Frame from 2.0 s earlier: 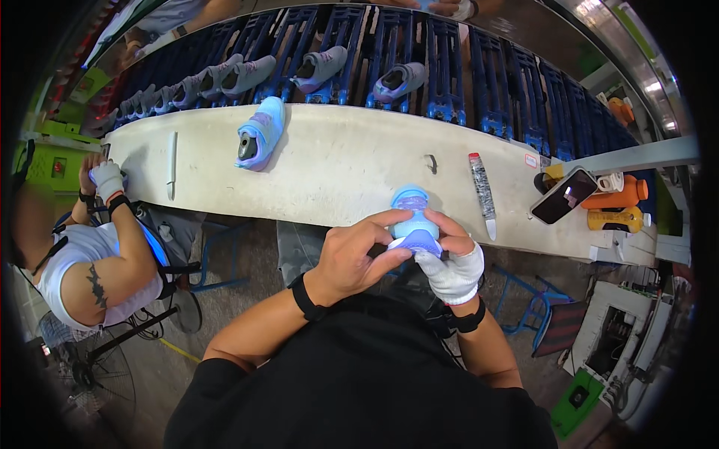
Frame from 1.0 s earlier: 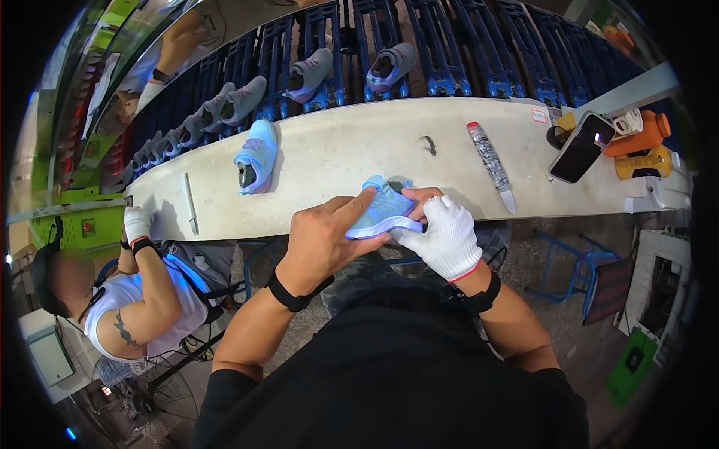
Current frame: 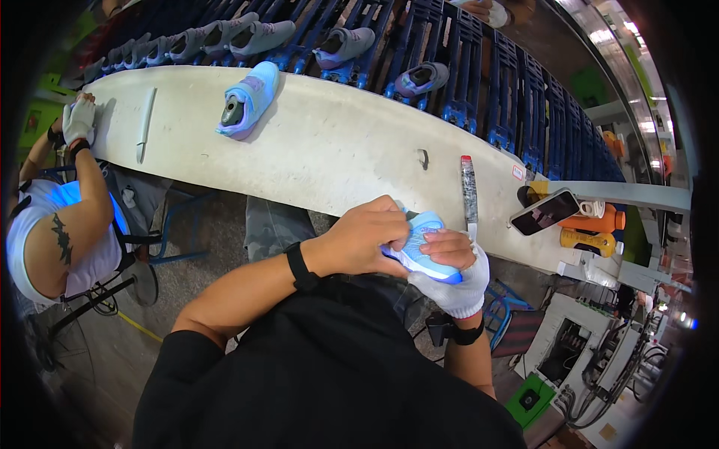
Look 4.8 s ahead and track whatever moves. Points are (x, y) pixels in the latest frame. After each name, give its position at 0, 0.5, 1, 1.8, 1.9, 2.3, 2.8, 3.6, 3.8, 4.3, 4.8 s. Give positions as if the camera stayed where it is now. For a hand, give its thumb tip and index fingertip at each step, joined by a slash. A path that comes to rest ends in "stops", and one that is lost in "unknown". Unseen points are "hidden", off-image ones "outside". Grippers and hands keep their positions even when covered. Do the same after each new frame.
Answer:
light blue and purple child's sneaker: (427, 247) (397, 204) (400, 174) (361, 210) (351, 213) (341, 199) (426, 180) hidden hidden hidden hidden
light blue sneaker upper on a last: (422, 79) (422, 79) (422, 79) (422, 79) (422, 79) (422, 79) (422, 79) (358, 153) (368, 158) (412, 211) (421, 204)
white and purple shoe sole: hidden hidden hidden hidden hidden hidden hidden outside outside (513, 180) (419, 231)
left hand: (395, 264)/(397, 243) (385, 234)/(402, 178) (387, 204)/(385, 151) (357, 246)/(373, 183) (347, 230)/(349, 178) (331, 233)/(335, 163) (396, 171)/(395, 103) (342, 130)/(340, 124) (361, 158)/(372, 130) (406, 223)/(422, 203) (404, 239)/(392, 223)
right hand: (408, 279)/(437, 259) (408, 209)/(417, 170) (434, 152)/(425, 141) (375, 238)/(399, 197) (356, 248)/(379, 203) (351, 230)/(371, 195) (428, 219)/(473, 182) outside outside (530, 197)/(530, 183) (410, 241)/(429, 232)

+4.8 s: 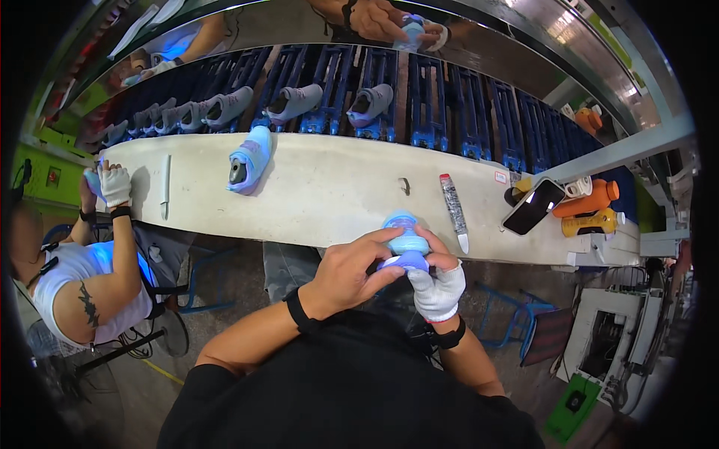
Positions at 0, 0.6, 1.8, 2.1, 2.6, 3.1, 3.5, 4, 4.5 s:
light blue sneaker upper on a last: (406, 239) (399, 240) (474, 261) (488, 264) (500, 257) (496, 257) (493, 225) (489, 212) (510, 238)
white and purple shoe sole: (407, 264) (400, 259) hidden hidden (506, 277) (503, 274) (510, 223) (502, 214) (502, 231)
left hand: (398, 271)/(385, 259) (391, 264)/(370, 256) (471, 270)/(461, 249) (477, 275)/(482, 253) (483, 288)/(484, 272) (459, 267)/(478, 243) (484, 251)/(491, 210) (485, 232)/(475, 199) (499, 252)/(505, 216)
right hand: (404, 272)/(421, 261) (394, 269)/(417, 267) (469, 267)/(476, 237) (478, 261)/(476, 246) (482, 294)/(500, 268) (540, 258)/(517, 250) (499, 230)/(491, 197) (506, 199)/(496, 191) (522, 218)/(509, 192)

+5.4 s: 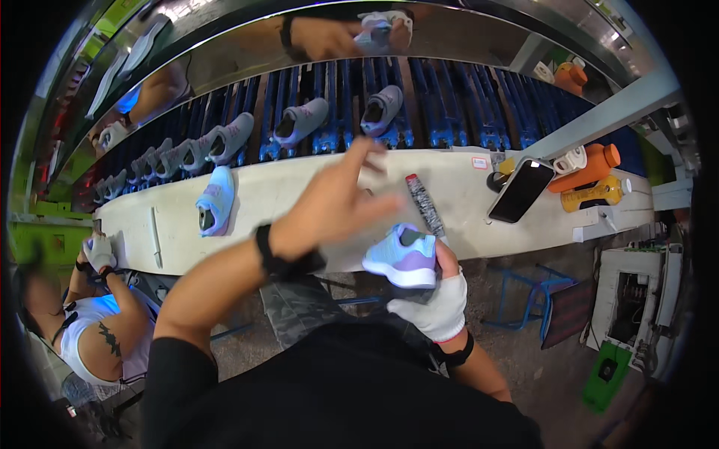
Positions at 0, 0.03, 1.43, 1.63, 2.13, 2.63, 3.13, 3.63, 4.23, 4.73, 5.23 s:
light blue sneaker upper on a last: (382, 109) (382, 109) (389, 234) (380, 235) (371, 240) (372, 246) (374, 256) (361, 260) (332, 264) (330, 262) (403, 263)
white and purple shoe sole: hidden hidden outside outside outside (389, 294) (365, 287) (351, 286) (334, 289) (336, 285) (390, 295)
left hand: (396, 207)/(383, 150) (398, 175)/(386, 126) (373, 277)/(379, 259) (360, 276)/(367, 259) (343, 282)/(351, 265) (333, 285)/(325, 270) (347, 302)/(327, 291) (334, 298)/(307, 292) (329, 309)/(324, 271) (317, 306)/(312, 278) (369, 303)/(355, 286)
right hand: (388, 295)/(423, 237) (394, 300)/(431, 238) (376, 6)/outside outside outside (410, 296)/(406, 277) (354, 303)/(375, 289) (346, 296)/(372, 292) (333, 300)/(347, 283) (340, 295)/(350, 269) (355, 316)/(375, 271)

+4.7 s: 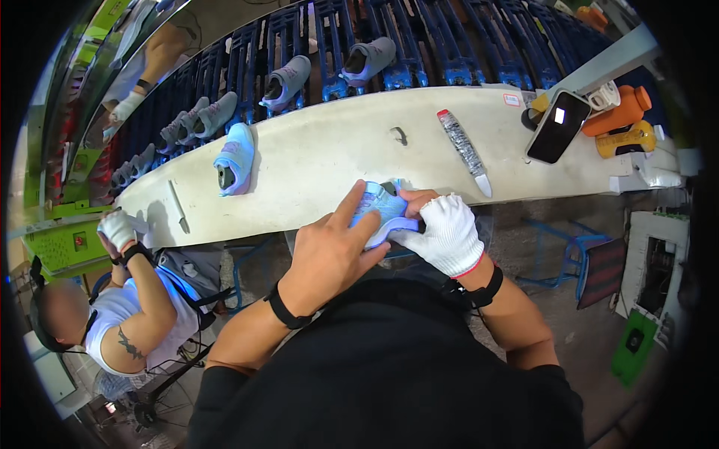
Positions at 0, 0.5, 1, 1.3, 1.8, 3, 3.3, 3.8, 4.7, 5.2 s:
light blue sneaker upper on a last: (380, 209) (432, 207) (412, 209) (413, 213) (400, 216) (418, 165) (403, 185) (340, 223) hidden hidden
white and purple shoe sole: (391, 229) (443, 233) (423, 241) (424, 243) (416, 236) (430, 148) (419, 179) (350, 244) hidden hidden
light blue sneaker upper on a last: (368, 59) (368, 59) (368, 59) (368, 59) (368, 59) (368, 59) (368, 59) (368, 59) (411, 53) (345, 158)
left hand: (377, 249)/(372, 217) (434, 240)/(423, 219) (434, 255)/(417, 233) (420, 253)/(406, 230) (381, 233)/(377, 194) (394, 188)/(388, 140) (373, 206)/(380, 150) (351, 249)/(331, 214) (417, 76)/(394, 44) (346, 160)/(346, 134)
right hand: (399, 236)/(409, 207) (423, 253)/(443, 201) (404, 265)/(431, 209) (416, 265)/(426, 229) (482, 173)/(449, 182) (444, 118)/(399, 106) (396, 188)/(400, 135) (365, 237)/(372, 202) unknown

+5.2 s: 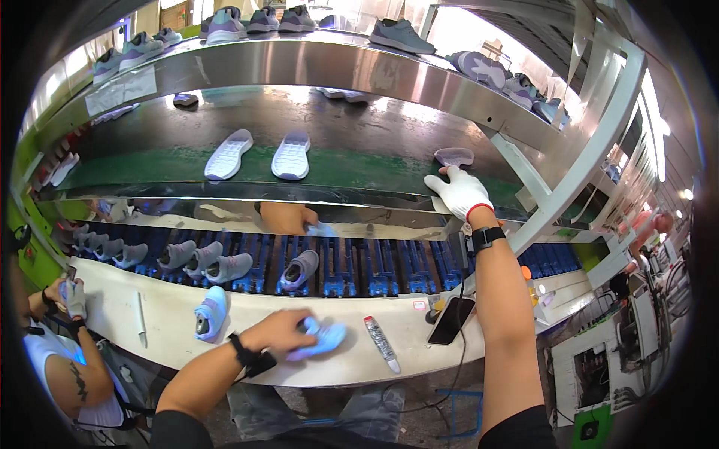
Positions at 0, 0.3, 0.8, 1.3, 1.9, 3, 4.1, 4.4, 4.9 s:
light blue sneaker upper on a last: (318, 338) (298, 345) (323, 369) (318, 371) (320, 372) (309, 377) (344, 383) (336, 384) (321, 352)
white and purple shoe sole: (454, 157) (453, 152) (440, 244) (321, 396) (322, 388) (311, 393) (355, 399) (345, 399) (335, 354)
left hand: (317, 339)/(315, 321) (300, 352)/(300, 327) (326, 384)/(336, 369) (312, 395)/(304, 391) (320, 398)/(303, 390) (315, 402)/(305, 370) (342, 410)/(332, 394) (315, 398)/(319, 375) (322, 378)/(311, 341)
right hand: (431, 178)/(447, 169) (428, 169)/(445, 160) (455, 257)/(466, 252) (333, 401)/(341, 389) (329, 400)/(344, 389) (315, 396)/(327, 386) (346, 418)/(353, 386) (380, 369)/(363, 368) (335, 345)/(331, 327)

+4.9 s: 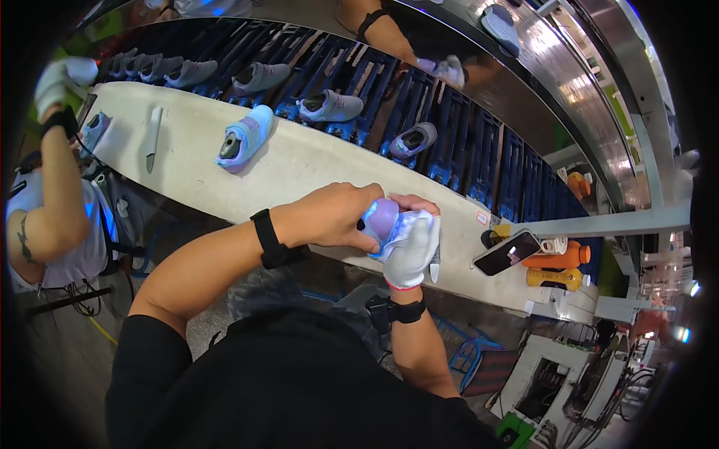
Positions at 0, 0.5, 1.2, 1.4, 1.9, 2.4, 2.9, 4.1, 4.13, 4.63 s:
light blue sneaker upper on a last: hidden hidden hidden hidden hidden hidden hidden (325, 342) (327, 342) (364, 337)
white and purple shoe sole: hidden hidden hidden hidden hidden hidden hidden (376, 352) (378, 351) (402, 348)
light blue sneaker upper on a last: (382, 222) (417, 242) (353, 257) (359, 249) (640, 144) hidden hidden hidden hidden hidden
white and purple shoe sole: (400, 230) (434, 241) (348, 272) (353, 268) (613, 142) hidden hidden hidden hidden hidden
left hand: (373, 252)/(377, 205) (401, 263)/(411, 221) (356, 286)/(359, 244) (351, 285)/(345, 244) (343, 232)/(341, 196) (320, 228)/(312, 224) (322, 243)/(311, 235) (322, 355)/(317, 308) (325, 358)/(320, 311) (361, 357)/(352, 314)
right hand: (408, 221)/(408, 199) (452, 232)/(428, 202) (359, 275)/(374, 253) (357, 279)/(387, 242) (609, 186)/(668, 195) (645, 65)/(653, 75) (634, 59)/(635, 68) (325, 386)/(370, 310) (330, 389)/(374, 313) (369, 378)/(415, 307)

